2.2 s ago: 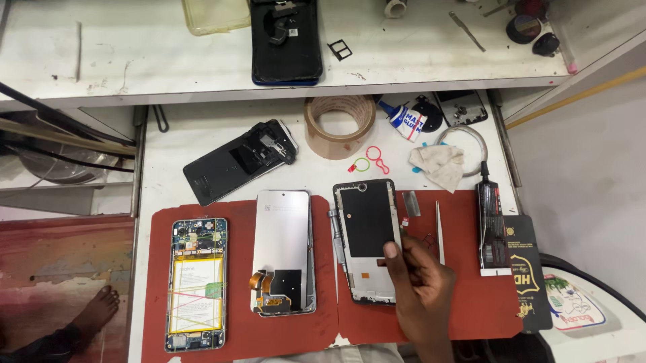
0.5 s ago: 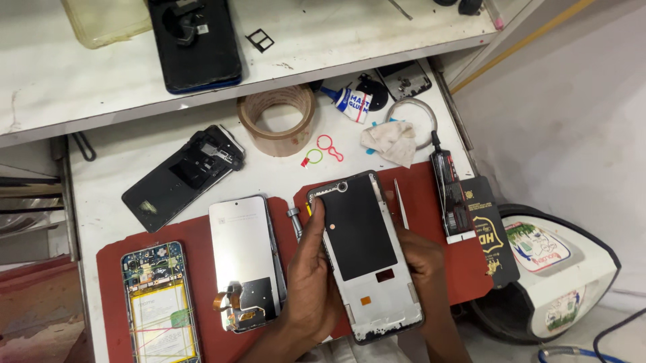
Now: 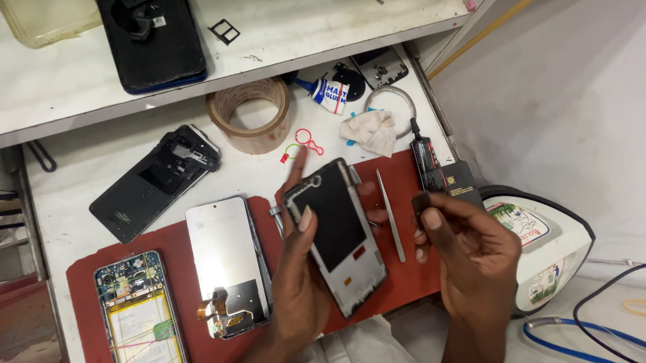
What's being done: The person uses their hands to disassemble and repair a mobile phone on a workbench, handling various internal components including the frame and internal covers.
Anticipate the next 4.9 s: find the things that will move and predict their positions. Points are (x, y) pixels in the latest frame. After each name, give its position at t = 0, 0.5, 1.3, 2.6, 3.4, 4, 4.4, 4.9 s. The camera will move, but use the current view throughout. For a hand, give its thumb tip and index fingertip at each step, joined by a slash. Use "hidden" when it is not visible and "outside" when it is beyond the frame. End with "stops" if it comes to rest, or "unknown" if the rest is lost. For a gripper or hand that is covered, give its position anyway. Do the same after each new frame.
black and silver phone mid-frame: (336, 238) (381, 249) (385, 249) (379, 252) (371, 249) (371, 251) (373, 257) (375, 259)
small dark scraper blade: (422, 207) (366, 231) (359, 234) (358, 250) (341, 263) (347, 251) (349, 250) (352, 248)
left hand: (298, 217)/(313, 176) (309, 204)/(370, 188) (312, 204)/(378, 209) (312, 212)/(382, 217) (320, 224)/(359, 226) (321, 225)/(361, 229) (320, 227)/(357, 231) (319, 223)/(355, 232)
right hand: (433, 217)/(431, 198) (379, 248)/(385, 226) (369, 245)/(382, 228) (367, 258)/(383, 243) (355, 269)/(363, 254) (360, 253)/(371, 242) (351, 277)/(359, 265) (344, 273)/(357, 264)

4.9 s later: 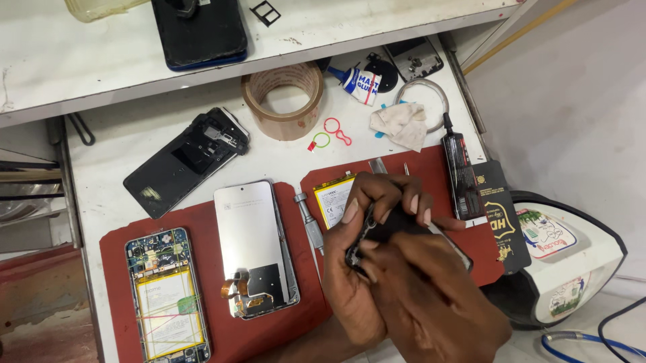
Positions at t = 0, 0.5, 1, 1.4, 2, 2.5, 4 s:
black and silver phone mid-frame: (406, 248) (402, 251) (400, 243) (398, 241) (400, 241) (394, 239) (390, 247)
small dark scraper blade: (379, 237) (382, 235) (368, 249) (369, 241) (366, 241) (363, 241) (360, 248)
right hand: (369, 261)/(384, 253) (392, 241)/(405, 229) (384, 257)/(394, 241) (385, 250)/(393, 240) (362, 268)/(372, 256) (378, 247)/(387, 231) (372, 255)/(379, 240)

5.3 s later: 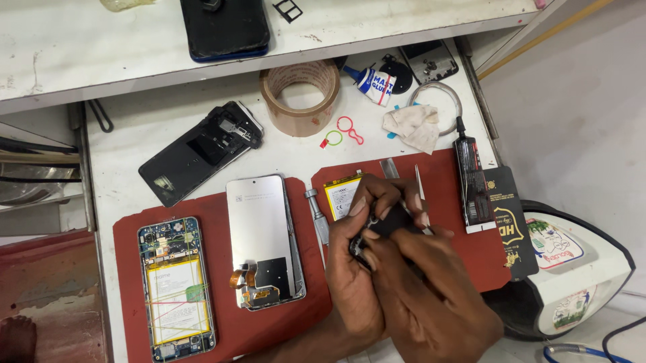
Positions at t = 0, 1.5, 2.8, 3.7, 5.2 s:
black and silver phone mid-frame: (396, 245) (392, 247) (402, 295) (380, 268) (376, 273)
left hand: (356, 206)/(388, 217) (355, 204)/(380, 222) (383, 190)/(412, 224) (324, 165)/(415, 172) (337, 186)/(404, 189)
right hand: (371, 255)/(384, 243) (359, 269)/(370, 248) (382, 267)/(378, 248) (396, 241)/(406, 217) (376, 211)/(381, 189)

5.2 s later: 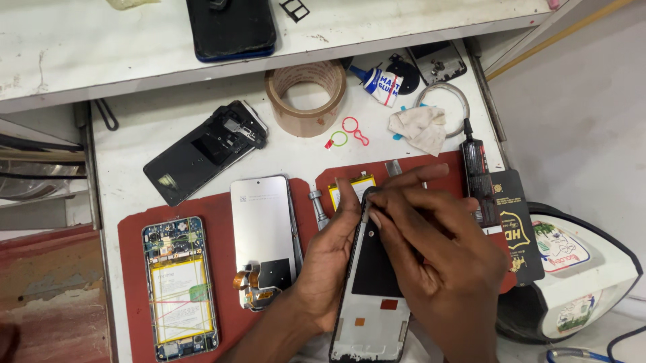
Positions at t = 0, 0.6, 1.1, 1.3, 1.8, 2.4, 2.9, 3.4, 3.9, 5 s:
black and silver phone mid-frame: (378, 276) (384, 284) (380, 278) (377, 280) (371, 273) (372, 268) (376, 270) (379, 277) (367, 272) (368, 266)
small dark scraper blade: hidden hidden hidden hidden hidden (352, 236) (357, 225) (363, 213) hidden hidden
left hand: (339, 187)/(408, 191) (354, 189)/(421, 194) (359, 184)/(432, 192) (359, 183)/(426, 193) (346, 182)/(403, 195) (337, 183)/(393, 192) (337, 174)/(409, 179) (348, 180)/(421, 181) (335, 177)/(406, 187) (325, 171)/(403, 182)
right hand: (379, 214)/(384, 192) (377, 235)/(380, 211) (375, 234)/(382, 213) (371, 247)/(371, 226) (361, 253)/(360, 233) (359, 246)/(364, 226) (372, 249)/(375, 227) (371, 223)/(382, 200) (348, 259)/(350, 235) (356, 263)/(345, 247)

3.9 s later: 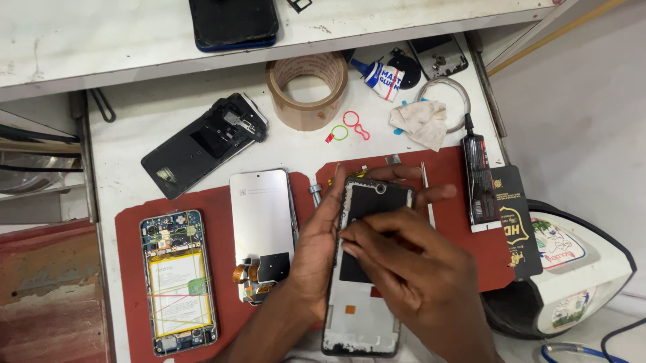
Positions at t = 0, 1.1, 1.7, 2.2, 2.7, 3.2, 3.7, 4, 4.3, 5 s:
black and silver phone mid-frame: (368, 265) (369, 259) (372, 260) (376, 265) (378, 270) (378, 271) (382, 272) (381, 272) (382, 272) (386, 265)
small dark scraper blade: hidden hidden hidden hidden (361, 219) (362, 219) (363, 220) (359, 224) (363, 222) (391, 213)
left hand: (337, 170)/(409, 180) (326, 163)/(406, 175) (332, 178)/(376, 184) (341, 176)/(404, 180) (351, 173)/(426, 184) (345, 183)/(401, 193) (344, 188)/(390, 196) (345, 186)/(396, 195) (345, 191)/(387, 196) (359, 171)/(437, 171)
right hand: (349, 252)/(351, 228) (357, 256)/(346, 240) (361, 229)/(364, 206) (365, 233)/(370, 212) (371, 226)/(381, 203) (366, 239)/(369, 223) (372, 226)/(379, 204) (368, 230)/(377, 208) (373, 225)/(382, 206) (402, 227)/(411, 200)

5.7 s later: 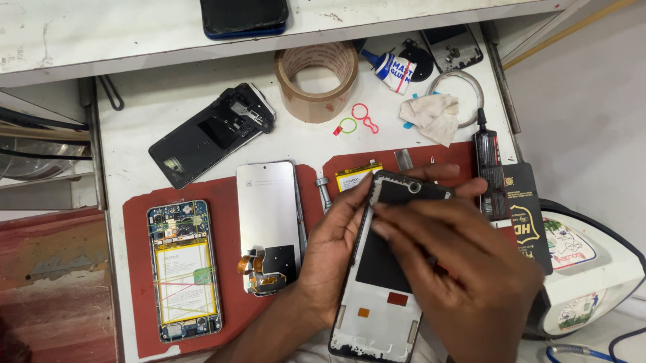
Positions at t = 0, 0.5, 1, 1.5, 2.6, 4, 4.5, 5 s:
black and silver phone mid-frame: (390, 267) (390, 266) (386, 262) (381, 255) (383, 248) (396, 216) (398, 216) (389, 220)
small dark scraper blade: (390, 210) (382, 208) (374, 209) (359, 238) (354, 257) (371, 229) (368, 229) (356, 239)
left hand: (361, 179)/(424, 180) (359, 186)/(399, 190) (364, 173)/(431, 174) (353, 173)/(399, 173) (344, 167)/(383, 170) (341, 171)/(413, 164) (344, 171)/(408, 170) (346, 170)/(411, 176)
right hand: (388, 223)/(399, 202) (393, 215)/(404, 191) (383, 219)/(393, 193) (367, 249)/(369, 226) (361, 267)/(364, 248) (384, 234)/(394, 209) (382, 235)/(390, 212) (365, 246)/(368, 223)

